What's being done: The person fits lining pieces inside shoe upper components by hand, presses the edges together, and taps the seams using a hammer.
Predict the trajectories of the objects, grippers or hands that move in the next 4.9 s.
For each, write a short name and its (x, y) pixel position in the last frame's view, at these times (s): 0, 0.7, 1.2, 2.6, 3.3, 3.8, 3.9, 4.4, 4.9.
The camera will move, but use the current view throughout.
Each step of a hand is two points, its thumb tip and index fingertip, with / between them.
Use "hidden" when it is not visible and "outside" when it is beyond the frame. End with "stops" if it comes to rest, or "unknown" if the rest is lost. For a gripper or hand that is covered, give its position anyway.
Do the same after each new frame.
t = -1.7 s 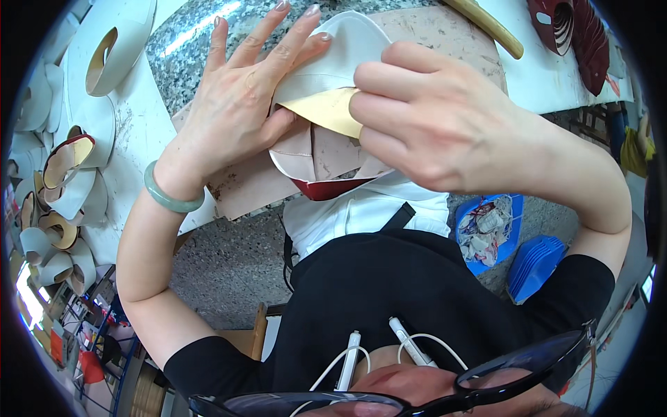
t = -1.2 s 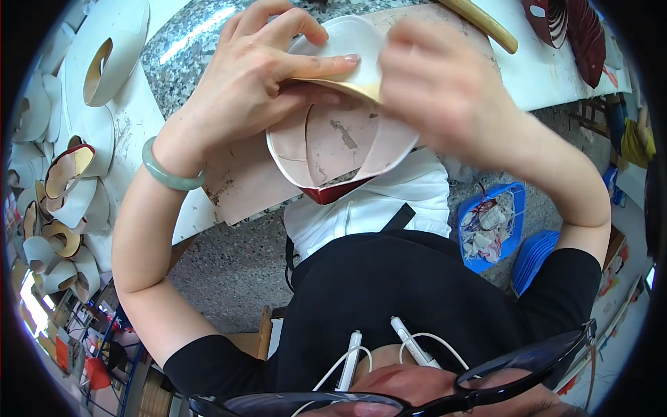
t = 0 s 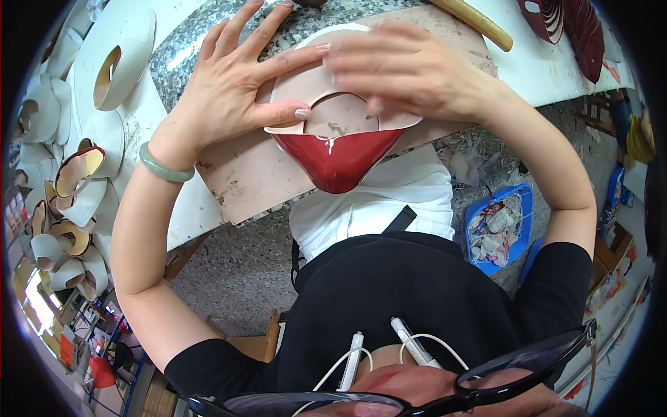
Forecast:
red patent shoe upper with beige lining: (339, 115) (330, 71) (309, 91) (281, 87) (286, 109) (277, 99) (282, 96) (279, 101) (285, 92)
wooden-handled hammer: (474, 19) (474, 19) (474, 19) (474, 19) (474, 19) (474, 19) outside (363, 44) (404, 63)
left hand: (304, 116)/(316, 55) (266, 154)/(280, 135) (239, 167)/(259, 146) (264, 167)/(265, 153) (251, 195)/(262, 166) (255, 172)/(257, 157) (265, 165)/(263, 154) (235, 79)/(231, 67) (253, 53)/(238, 47)
right hand: (379, 83)/(345, 56) (348, 149)/(324, 131) (387, 134)/(354, 91) (290, 140)/(285, 129) (323, 176)/(283, 161) outside outside (344, 60)/(287, 39) (380, 86)/(347, 54)

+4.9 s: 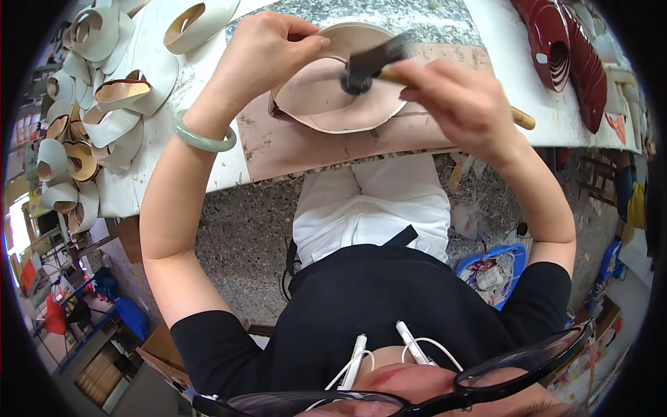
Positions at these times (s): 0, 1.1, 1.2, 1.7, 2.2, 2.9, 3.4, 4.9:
red patent shoe upper with beige lining: (336, 85) (226, 137) (227, 145) (230, 175) (248, 160) (287, 126) (615, 125) hidden
wooden-handled hammer: (432, 85) (359, 111) (355, 123) (353, 131) (354, 112) (419, 50) (413, 67) (480, 7)
red patent shoe upper with pale lining: (200, 23) (200, 23) (200, 23) (200, 23) (200, 23) (200, 23) (200, 23) (356, 100)
left hand: (323, 46)/(310, 40) (238, 162)/(217, 153) (243, 175)/(228, 166) (238, 184)/(230, 173) (259, 185)/(267, 184) (247, 164)/(256, 156) (180, 58)/(166, 43) (263, 85)/(273, 86)
right hand: (412, 94)/(396, 59) (322, 131)/(283, 110) (315, 142)/(277, 125) (313, 154)/(270, 145) (311, 142)/(266, 134) (415, 45)/(408, 16) (599, 139)/(604, 142) (494, 35)/(496, 27)

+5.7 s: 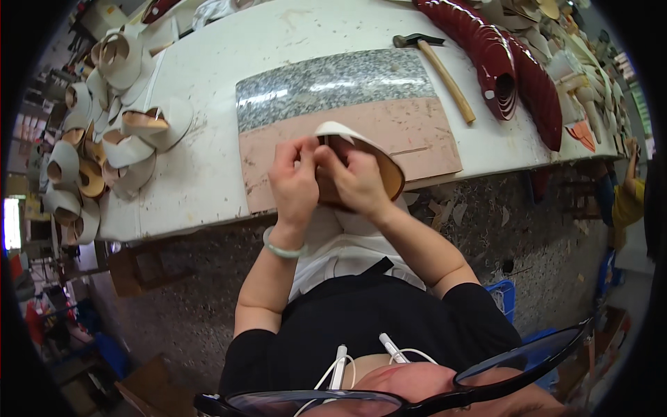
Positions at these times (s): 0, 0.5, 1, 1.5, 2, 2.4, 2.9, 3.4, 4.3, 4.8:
red patent shoe upper with pale lining: (360, 162) (348, 129) (357, 133) (352, 122) (330, 119) (315, 130) (328, 89) (326, 118) (323, 110) (317, 146)
left hand: (307, 143)/(312, 145) (278, 118)/(307, 116) (342, 185)/(350, 166) (300, 124)/(331, 113) (264, 116)/(295, 97) (242, 157)/(266, 143) (314, 141)/(312, 140) (311, 145)/(310, 137) (315, 145)/(305, 140) (299, 143)/(306, 142)
right hand: (319, 151)/(321, 147) (366, 142)/(344, 126) (406, 101)/(373, 91) (403, 86)/(393, 70) (373, 82)/(359, 56) (324, 153)/(326, 138) (355, 139)/(359, 143) (345, 146)/(353, 138) (349, 154)/(342, 147) (381, 152)/(372, 139)

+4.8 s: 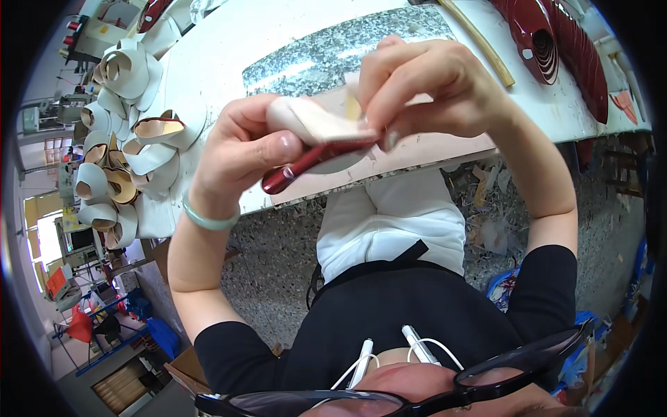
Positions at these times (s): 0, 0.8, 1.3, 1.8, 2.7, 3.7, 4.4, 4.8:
red patent shoe upper with pale lining: (321, 136) (329, 68) (310, 71) (294, 81) (292, 85) (329, 118) (348, 131) (348, 128)
left hand: (286, 145)/(302, 137) (327, 107)/(322, 104) (313, 111)/(306, 109) (299, 112)/(289, 108) (289, 115)/(290, 92) (331, 145)/(309, 136) (305, 142)/(295, 146) (309, 126)/(307, 115)
right hand: (391, 140)/(376, 128) (376, 120)/(381, 118) (357, 120)/(359, 120) (348, 124)/(349, 124) (322, 131)/(326, 126) (351, 122)/(348, 123) (395, 112)/(397, 107) (367, 94)/(384, 102)

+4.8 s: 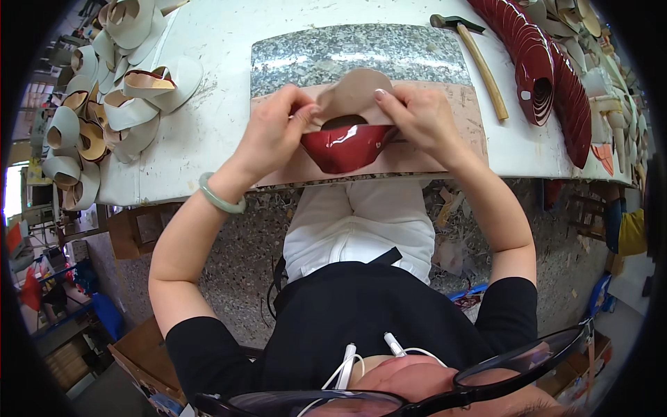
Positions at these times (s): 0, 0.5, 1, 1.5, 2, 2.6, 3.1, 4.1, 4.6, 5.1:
red patent shoe upper with pale lining: (349, 123) (360, 134) (358, 137) (358, 137) (355, 138) (354, 147) (342, 144) (337, 145) (338, 161) (333, 154)
left hand: (311, 113)/(312, 101) (356, 123)/(354, 109) (362, 120)/(344, 114) (360, 121)/(324, 115) (339, 111)/(314, 112) (332, 126)/(335, 117) (331, 126)/(311, 123) (301, 123)/(282, 120) (298, 127)/(295, 119) (282, 122)/(286, 100)
right hand: (377, 96)/(388, 107) (373, 148)/(394, 133) (376, 131)/(393, 129) (398, 167)/(385, 154) (377, 137)/(361, 125) (366, 135)/(369, 114) (353, 120)/(367, 114) (352, 146)/(337, 122) (338, 143)/(329, 134) (333, 146)/(314, 126)

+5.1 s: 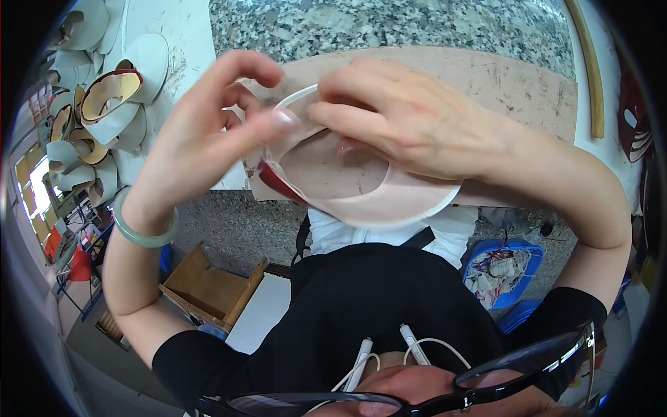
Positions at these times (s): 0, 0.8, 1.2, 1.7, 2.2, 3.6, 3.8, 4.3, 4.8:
red patent shoe upper with pale lining: (354, 167) (345, 93) (354, 93) (344, 76) (337, 159) (218, 199) (225, 174) (240, 241) (250, 245)
left hand: (274, 127)/(279, 80) (256, 71)/(245, 39) (263, 64)/(273, 30) (247, 52)/(255, 23) (240, 109)/(236, 78) (204, 241)/(225, 181) (225, 237)/(239, 185) (227, 258)/(224, 212) (199, 252)/(243, 215)
right hand: (356, 150)/(325, 122) (304, 101)/(318, 81) (321, 87)/(305, 54) (340, 112)/(316, 87) (278, 77)/(273, 60) (255, 208)/(154, 247) (278, 202)/(259, 165) (286, 276)/(250, 232) (266, 285)/(318, 251)

